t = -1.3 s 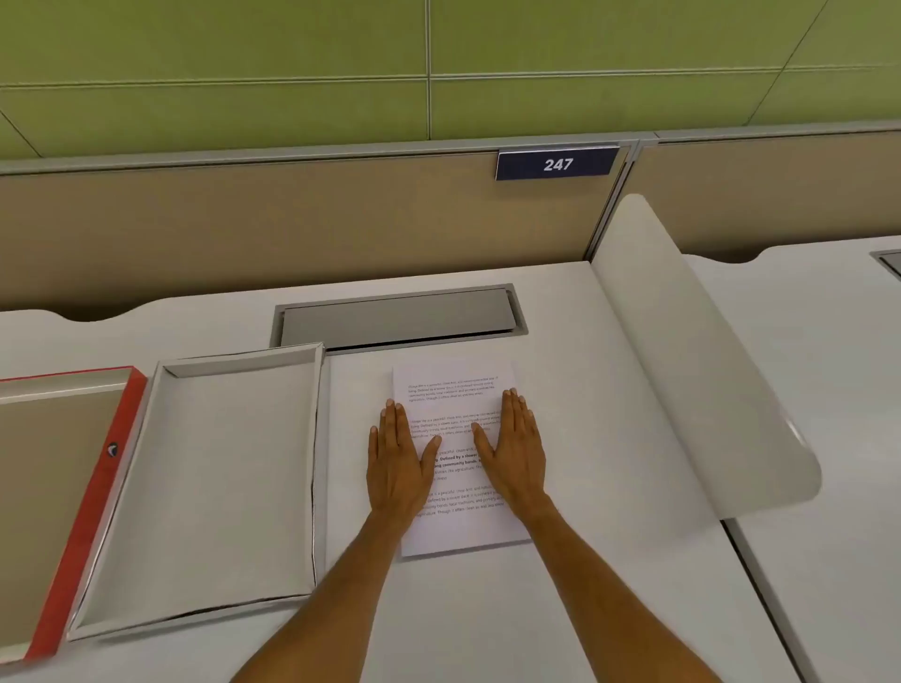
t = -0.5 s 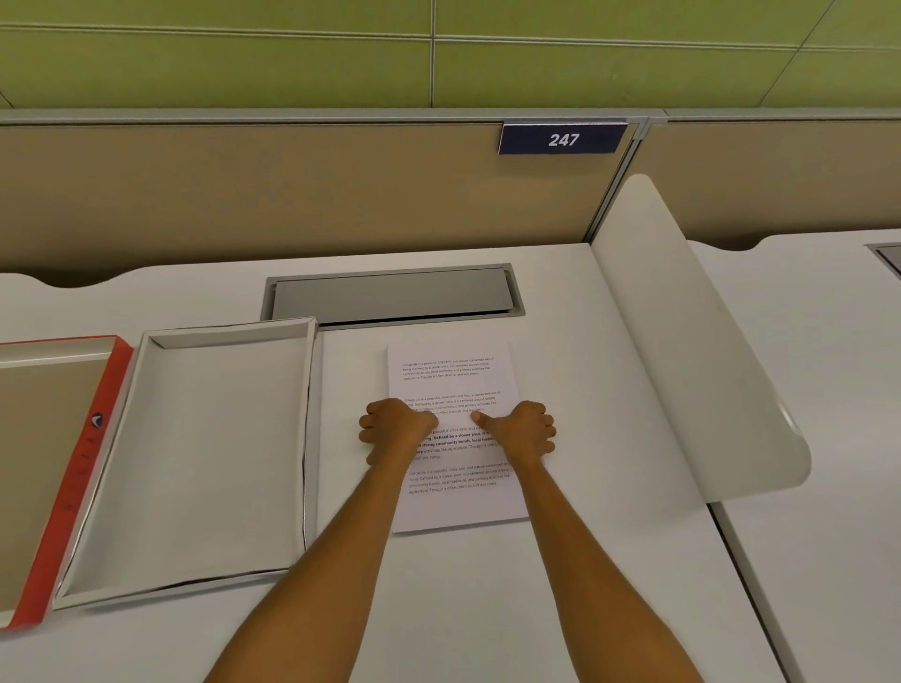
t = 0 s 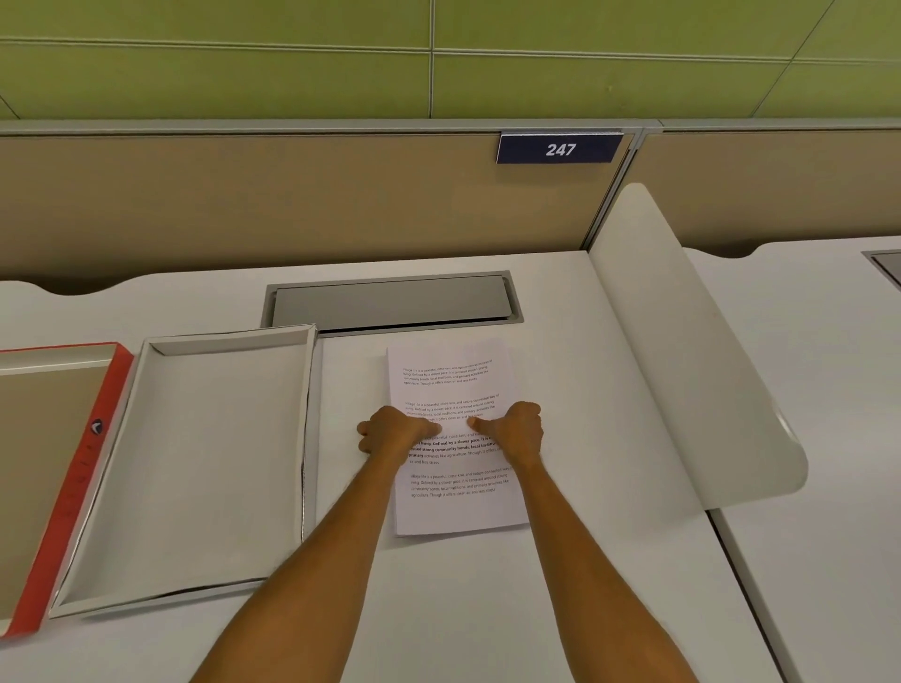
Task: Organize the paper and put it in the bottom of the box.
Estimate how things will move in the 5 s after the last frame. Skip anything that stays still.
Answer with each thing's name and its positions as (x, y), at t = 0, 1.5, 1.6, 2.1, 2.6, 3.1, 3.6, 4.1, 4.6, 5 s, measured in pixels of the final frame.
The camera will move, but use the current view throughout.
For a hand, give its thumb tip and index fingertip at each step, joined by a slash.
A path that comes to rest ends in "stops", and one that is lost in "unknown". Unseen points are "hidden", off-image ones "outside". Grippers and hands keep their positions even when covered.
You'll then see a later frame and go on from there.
stack of printed paper: (455, 437) (495, 393) (495, 397) (491, 391) (451, 400) (346, 422) (208, 447) (197, 448) (205, 445) (206, 446)
left hand: (441, 428)/(402, 426) (463, 410)/(426, 389) (462, 411)/(421, 388) (463, 404)/(427, 376) (432, 383)/(401, 375) (330, 404)/(301, 396) (192, 435)/(169, 427) (185, 436)/(167, 427) (193, 436)/(180, 429) (190, 438)/(174, 430)
right hand: (468, 421)/(513, 416) (511, 410)/(561, 395) (512, 413)/(562, 396) (503, 404)/(553, 377) (473, 380)/(519, 370) (369, 402)/(416, 389) (230, 427)/(282, 410) (228, 437)/(260, 421) (235, 432)/(273, 415) (237, 432)/(277, 416)

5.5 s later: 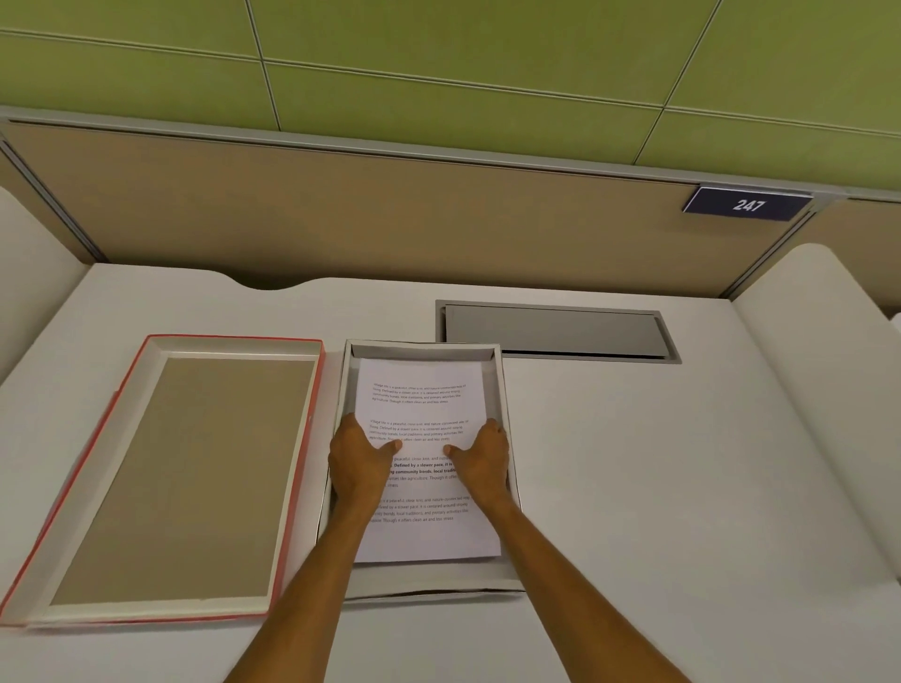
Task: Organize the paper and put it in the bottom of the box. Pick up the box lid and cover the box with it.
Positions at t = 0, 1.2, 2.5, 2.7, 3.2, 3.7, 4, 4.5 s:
left hand: (401, 442)/(369, 425) (412, 495)/(417, 514) (417, 519)/(419, 523) (414, 530)/(421, 543) (200, 427)/(181, 413) (102, 465)/(68, 471) (70, 476)/(64, 474) (61, 437)/(20, 427)
right hand: (445, 448)/(476, 429) (435, 375)/(448, 360) (411, 388)/(418, 363) (411, 384)/(416, 360) (320, 394)/(347, 376) (291, 462)/(302, 456) (291, 461)/(304, 457) (133, 421)/(170, 452)

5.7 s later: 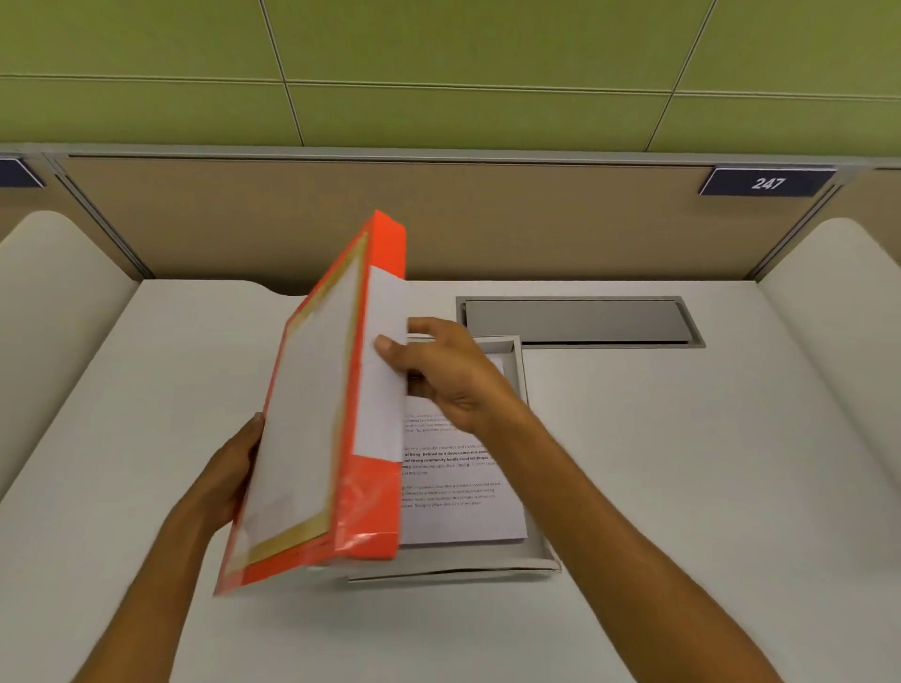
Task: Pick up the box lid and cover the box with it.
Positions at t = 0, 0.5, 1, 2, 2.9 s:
red box lid: (321, 415) (440, 440) (452, 449) stops
left hand: (269, 408)/(292, 420) (348, 415)/(347, 396) (369, 426)/(357, 403) (425, 427)/(398, 391) (426, 430)/(396, 394)
right hand: (386, 341)/(398, 331) (527, 406)/(525, 387) (535, 426)/(542, 401) (475, 429)/(502, 386) (475, 431)/(503, 390)

